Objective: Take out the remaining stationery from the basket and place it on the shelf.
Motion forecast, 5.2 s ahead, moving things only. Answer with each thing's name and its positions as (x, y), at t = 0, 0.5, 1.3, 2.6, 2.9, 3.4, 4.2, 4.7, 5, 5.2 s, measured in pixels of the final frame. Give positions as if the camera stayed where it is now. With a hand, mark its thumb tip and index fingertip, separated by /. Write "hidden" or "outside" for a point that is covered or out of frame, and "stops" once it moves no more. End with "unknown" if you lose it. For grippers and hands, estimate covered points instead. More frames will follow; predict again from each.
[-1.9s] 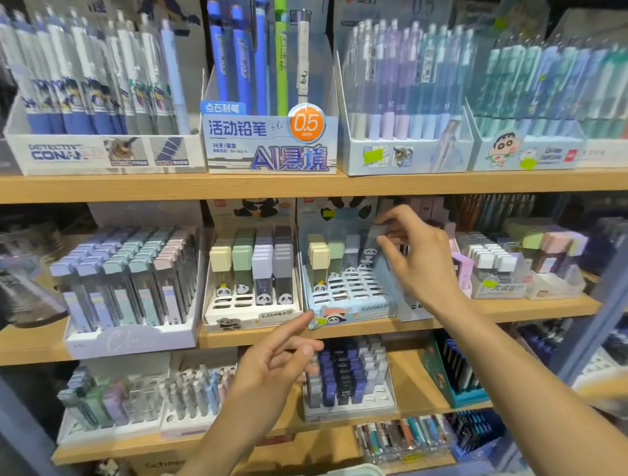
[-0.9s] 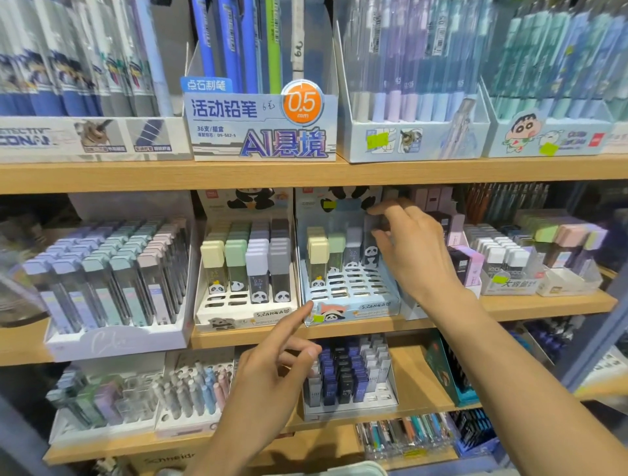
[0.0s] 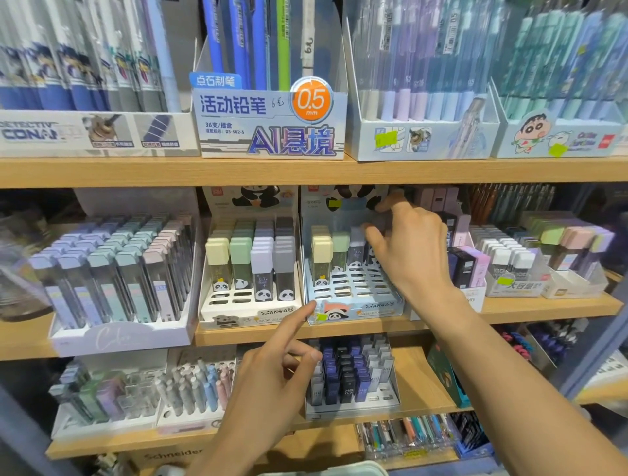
bunch of pastel lead refill cases: hidden hidden outside outside outside outside (275, 374) (277, 366) (263, 366) (254, 371)
left hand: (319, 348)/(317, 296) (318, 347)/(317, 295) outside outside outside outside (301, 397)/(313, 377) (302, 381)/(305, 367) (286, 368)/(292, 361) (285, 370)/(287, 364)
right hand: (378, 222)/(391, 216) (384, 240)/(381, 231) outside outside outside outside (267, 349)/(269, 345) (292, 339)/(269, 357) (288, 352)/(294, 318) (288, 347)/(297, 290)

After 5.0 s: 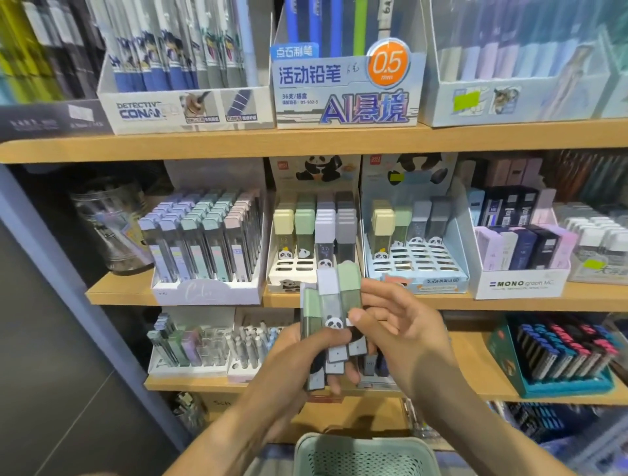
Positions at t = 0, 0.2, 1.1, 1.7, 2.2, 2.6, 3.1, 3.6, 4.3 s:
bunch of pastel lead refill cases: (331, 324) (322, 329) (263, 322) (265, 318) (270, 313) (274, 315) (287, 322) (316, 319) (373, 311)
green panda lead refill case: (352, 306) (355, 304) (296, 232) (299, 236) (301, 238) stops
lavender panda lead refill case: (333, 312) (331, 314) (279, 307) (281, 303) (284, 300) (291, 304) (323, 312) (435, 225) (425, 220)
lavender panda lead refill case: hidden hidden hidden hidden hidden hidden hidden (323, 313) (379, 308)
left hand: (349, 330)/(353, 327) (348, 332)/(348, 329) (302, 321)/(303, 324) (305, 316)/(302, 318) (307, 316)/(304, 314) (312, 319)/(305, 319) (321, 314)/(323, 327) (347, 314)/(345, 330) (390, 298)/(398, 313)
right hand: (350, 316)/(357, 286) (352, 311)/(362, 258) (294, 231)/(291, 205) (297, 236)/(297, 210) (298, 239)/(303, 217) (320, 249)/(317, 233) (328, 291)/(335, 271) (451, 215)/(464, 200) (431, 205)/(437, 193)

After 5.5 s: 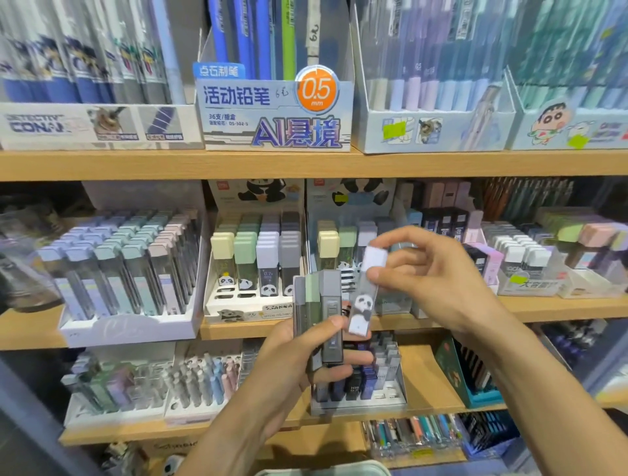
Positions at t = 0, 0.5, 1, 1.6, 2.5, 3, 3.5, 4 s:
lavender panda lead refill case: (367, 291) (379, 247) (372, 244) (367, 252) (371, 249) stops
gray panda lead refill case: (332, 316) (336, 320) (334, 322) (339, 321) (345, 312) (393, 241) (392, 244) (384, 248)
gray panda lead refill case: hidden hidden hidden hidden (324, 308) (340, 323) (344, 325) (348, 323)
green panda lead refill case: hidden hidden hidden hidden (307, 308) (325, 315) (319, 321) (321, 320)
left hand: (345, 316)/(352, 314) (344, 319)/(355, 323) (342, 323)/(348, 317) (344, 327)/(350, 322) (337, 315)/(351, 320) (348, 324)/(344, 325) (345, 333)/(346, 322) (349, 330)/(347, 314)
right hand: (370, 274)/(372, 248) (386, 236)/(384, 221) (380, 234)/(377, 217) (378, 246)/(370, 225) (356, 293)/(355, 267) (409, 227)/(404, 210) (403, 230)/(398, 217) (403, 240)/(390, 222)

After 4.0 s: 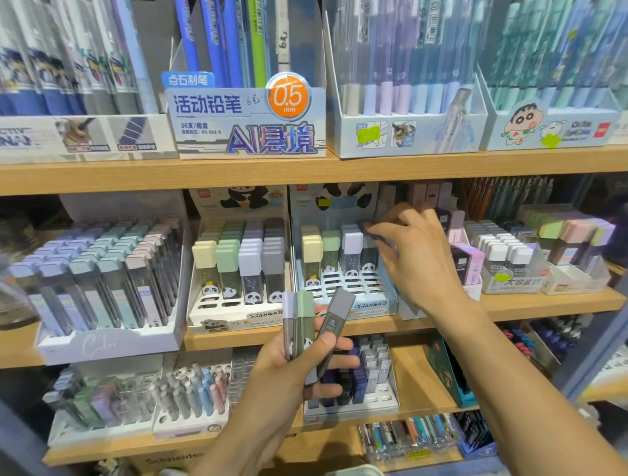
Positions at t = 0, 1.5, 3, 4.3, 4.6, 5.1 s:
bunch of pastel lead refill cases: (312, 332) (303, 323) (304, 327) (299, 325) (288, 319) (291, 318)
gray panda lead refill case: (369, 251) (371, 238) hidden hidden hidden hidden
gray panda lead refill case: (332, 329) (382, 252) (371, 241) stops
green panda lead refill case: (305, 327) (310, 317) (332, 313) (331, 256) stops
gray panda lead refill case: hidden hidden (314, 325) (314, 323) (318, 316) (338, 313)
left hand: (333, 335)/(332, 319) (336, 318)/(342, 328) (326, 317)/(334, 302) (307, 322)/(323, 309) (310, 320)/(321, 310) (326, 321)/(328, 302)
right hand: (387, 243)/(374, 225) (396, 240)/(392, 223) (335, 284)/(334, 266) (345, 255)/(334, 229) (315, 265)/(331, 261) (343, 294)/(349, 271)

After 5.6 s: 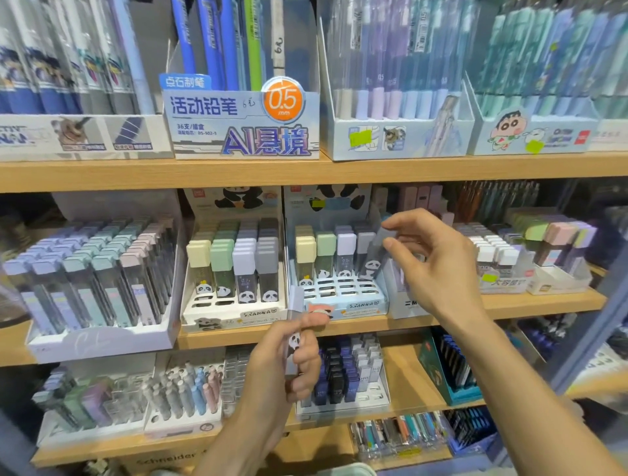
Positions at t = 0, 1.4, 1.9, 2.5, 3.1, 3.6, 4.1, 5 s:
gray panda lead refill case: (379, 250) hidden hidden hidden (368, 260) stops
lavender panda lead refill case: hidden (341, 275) (349, 259) stops
left hand: (302, 319)/(331, 325) (321, 321)/(321, 307) (319, 323)/(318, 304) (326, 334)/(317, 300) outside outside outside outside
right hand: (390, 240)/(385, 226) (346, 266)/(350, 236) (357, 253)/(352, 235) (358, 268)/(350, 237) outside outside outside outside

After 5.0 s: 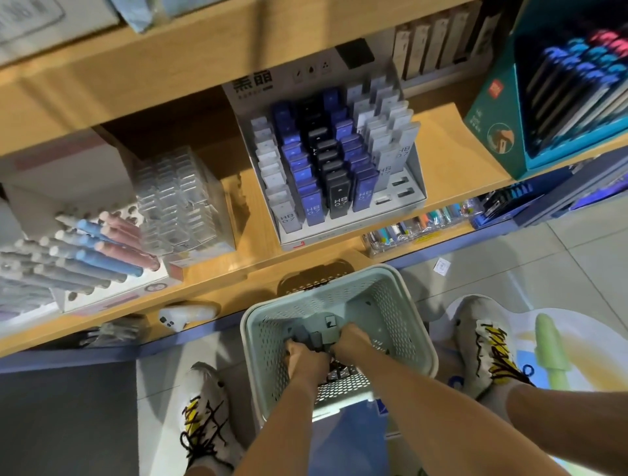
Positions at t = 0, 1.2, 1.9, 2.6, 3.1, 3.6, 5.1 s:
bunch of gray and green lead refill cases: (322, 348) (326, 345) (332, 341) (330, 334) (119, 331) hidden hidden
green panda lead refill case: hidden hidden hidden (342, 330) (201, 335) hidden hidden
left hand: (324, 359)/(292, 343) (333, 357)/(315, 349) (342, 354)/(338, 343) (351, 338)/(339, 320) (251, 367)/(265, 256) unknown
right hand: (336, 346)/(345, 333) (335, 347)/(335, 341) (346, 349)/(339, 343) (335, 328)/(342, 319) (148, 319)/(200, 289) unknown

